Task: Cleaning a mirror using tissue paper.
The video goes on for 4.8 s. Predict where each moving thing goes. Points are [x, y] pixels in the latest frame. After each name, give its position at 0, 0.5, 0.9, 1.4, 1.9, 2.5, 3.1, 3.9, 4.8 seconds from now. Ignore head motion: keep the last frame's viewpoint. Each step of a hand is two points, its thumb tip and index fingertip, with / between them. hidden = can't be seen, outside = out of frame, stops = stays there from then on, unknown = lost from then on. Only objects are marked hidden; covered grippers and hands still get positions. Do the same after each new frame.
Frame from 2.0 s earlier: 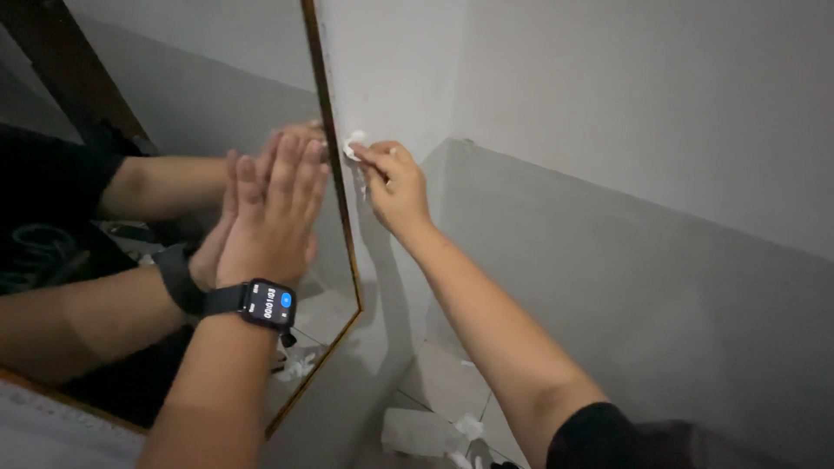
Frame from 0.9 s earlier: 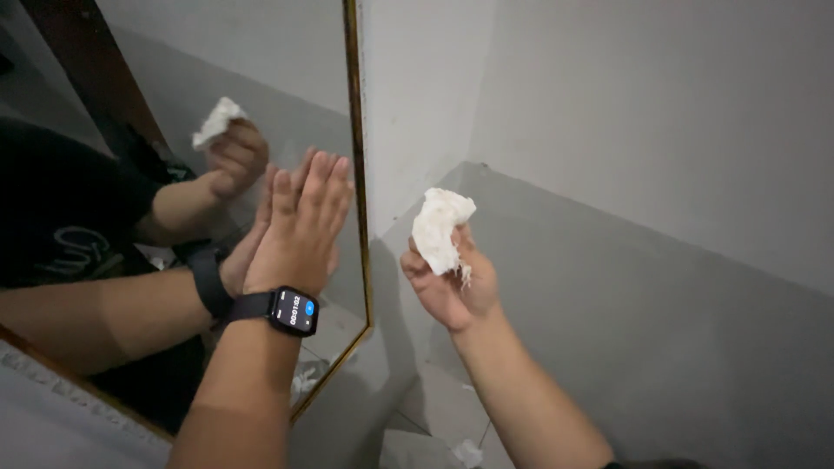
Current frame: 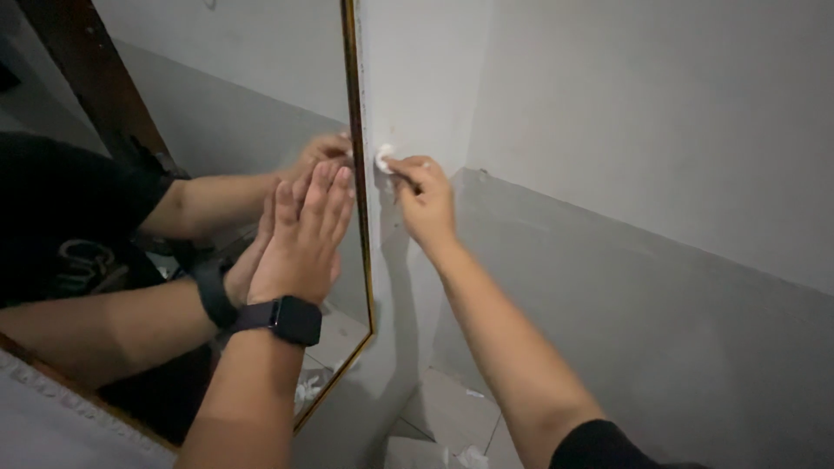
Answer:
small crumpled white tissue: [384, 159] [387, 271] [393, 322] [483, 452] [490, 459] [490, 459] [490, 459] hidden hidden
large white tissue sheet: hidden hidden hidden hidden hidden hidden hidden [448, 377] [271, 211]
left hand: [333, 249]/[344, 187] [346, 254]/[348, 190] [331, 253]/[335, 195] [369, 308]/[355, 292] outside outside outside [440, 420]/[446, 382] [251, 315]/[214, 231]
right hand: [398, 176]/[391, 161] [388, 289]/[379, 274] [405, 326]/[394, 318] [484, 437]/[480, 431] outside outside outside [448, 385]/[442, 377] [243, 107]/[212, 83]

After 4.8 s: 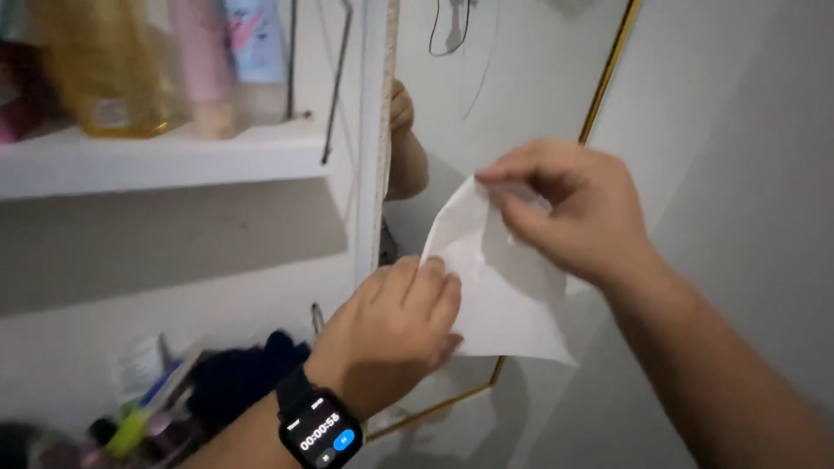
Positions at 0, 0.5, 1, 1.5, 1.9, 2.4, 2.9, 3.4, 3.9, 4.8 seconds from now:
large white tissue sheet: [495, 280] [443, 64] outside outside [414, 18] outside outside [453, 8] outside [515, 7]
left hand: [451, 357]/[451, 283] [381, 118]/[384, 110] [362, 66]/[363, 5] [342, 77]/[340, 40] [427, 139]/[424, 118] [358, 55]/outside [405, 97]/outside [397, 105]/outside [407, 109]/outside [410, 127]/[376, 29]
right hand: [503, 201]/[489, 183] [425, 123]/[414, 125] [363, 11]/outside [339, 79]/outside [410, 80]/[426, 64] [354, 54]/outside [288, 53]/outside [432, 47]/outside [305, 61]/outside [506, 9]/outside

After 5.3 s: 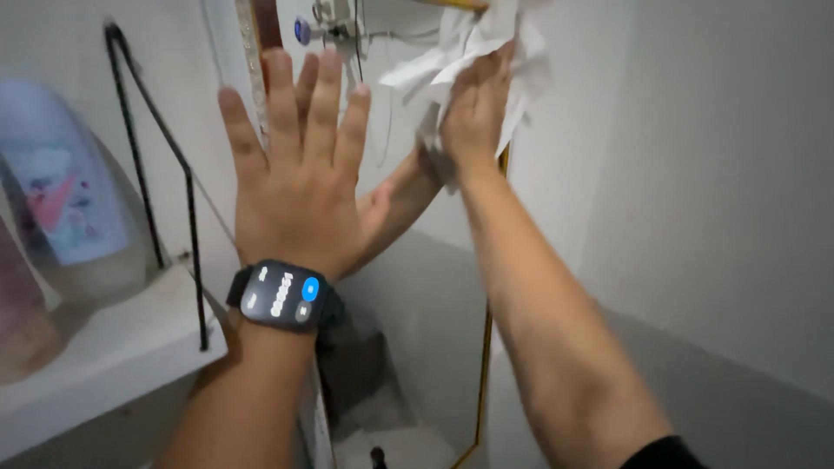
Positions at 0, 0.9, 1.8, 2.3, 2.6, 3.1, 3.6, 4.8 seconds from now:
large white tissue sheet: [476, 65] [332, 47] [401, 82] [314, 54] [335, 73] [408, 89] [463, 111] [360, 126]
left hand: [382, 177]/[348, 86] [401, 197]/[344, 81] [393, 193]/[330, 77] [395, 200]/[337, 81] [386, 194]/[326, 81] [381, 187]/[327, 87] [350, 177]/[313, 96] [358, 183]/[322, 115]
right hand: [473, 81]/[475, 49] [313, 138]/[292, 65] [365, 113]/[418, 46] [273, 162]/[270, 78] [316, 175]/[297, 104] [400, 124]/[395, 51] [444, 113]/[474, 73] [363, 197]/[324, 146]

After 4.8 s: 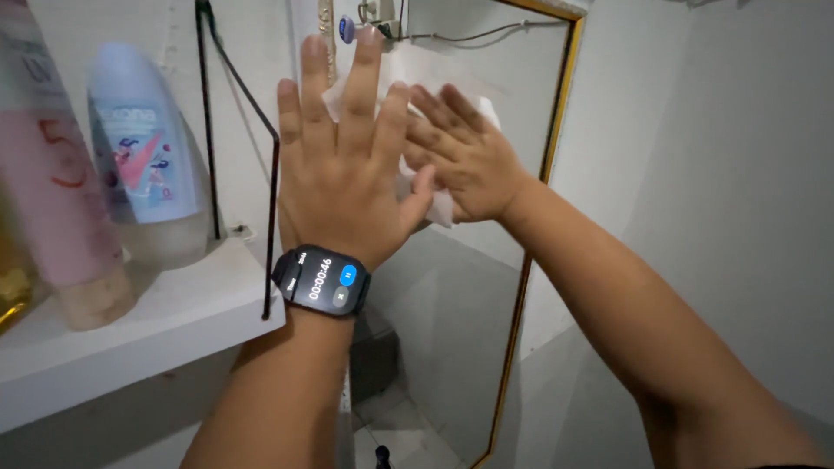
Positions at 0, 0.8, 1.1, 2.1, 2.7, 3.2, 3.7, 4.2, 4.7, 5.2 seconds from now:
large white tissue sheet: [424, 111] [477, 137] [430, 94] [490, 139] [479, 199] [450, 206] [427, 185] [504, 184] [465, 203] [428, 224]
left hand: [422, 167]/[397, 94] [424, 170]/[394, 80] [428, 177]/[398, 79] [423, 176]/[390, 95] [541, 243]/[548, 176] [483, 261]/[510, 193] [468, 233]/[482, 161] [534, 225]/[557, 160] [495, 248]/[515, 183] [470, 266]/[482, 201]
right hand: [417, 183]/[385, 128] [427, 155]/[500, 121] [373, 152]/[413, 95] [447, 181]/[504, 122] [504, 228]/[511, 195] [536, 279]/[553, 253] [537, 264]/[554, 232] [541, 279]/[553, 240] [539, 273]/[535, 240] [535, 280]/[539, 245]

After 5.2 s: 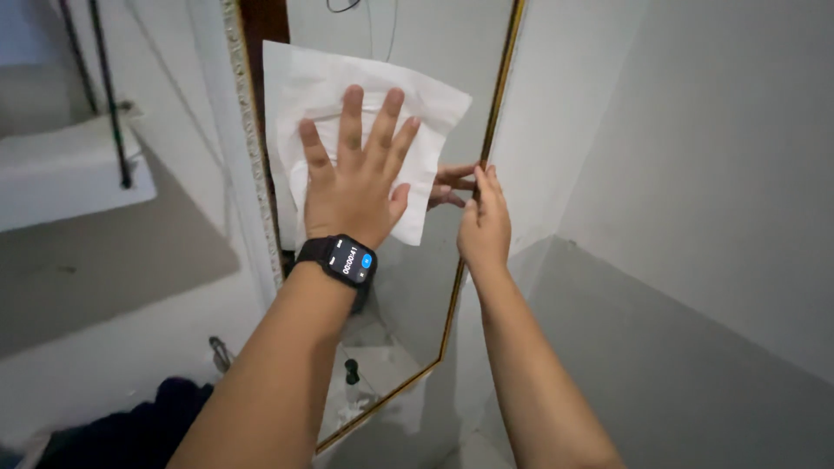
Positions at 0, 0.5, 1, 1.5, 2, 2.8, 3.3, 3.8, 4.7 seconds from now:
large white tissue sheet: [358, 137] [432, 114] [420, 140] [337, 147] [379, 131] [455, 135] [403, 157] [366, 152] [446, 137]
left hand: [403, 184]/[414, 113] [462, 159]/[482, 95] [446, 189]/[467, 125] [386, 210]/[385, 148] [411, 182]/[430, 125] [467, 174]/[496, 131] [431, 204]/[457, 154] [408, 217]/[420, 165] [470, 180]/[490, 130]
right hand: [473, 202]/[479, 166] [477, 207]/[491, 158] [466, 217]/[487, 171] [396, 198]/[400, 161] [372, 180]/[360, 131] [456, 170]/[454, 124] [404, 208]/[396, 153] [380, 284]/[350, 193] [444, 174]/[443, 124]

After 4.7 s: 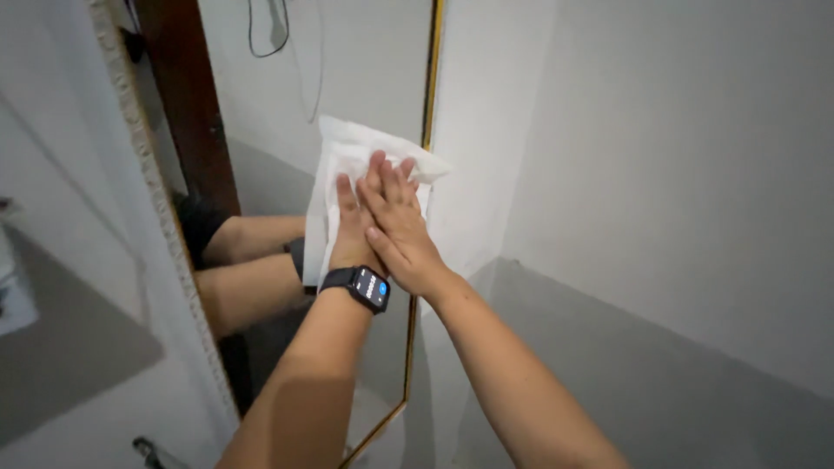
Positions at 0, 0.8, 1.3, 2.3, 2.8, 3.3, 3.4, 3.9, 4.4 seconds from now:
large white tissue sheet: [369, 189] [338, 222] [288, 232] [376, 220] [370, 234] [357, 238] [350, 249] [345, 261] [356, 301]
left hand: [402, 223]/[413, 174] [373, 253]/[383, 203] [237, 263]/[266, 211] [410, 252]/[417, 209] [388, 264]/[399, 218] [343, 281]/[336, 250] [324, 289]/[319, 255] [326, 359]/[308, 287] [335, 373]/[318, 299]
right hand: [369, 229]/[360, 180] [327, 273]/[317, 226] [278, 311]/[255, 268] [379, 263]/[371, 226] [382, 249]/[396, 200] [340, 239]/[367, 199] [325, 251]/[353, 209] [331, 260]/[349, 209] [299, 345]/[302, 293]

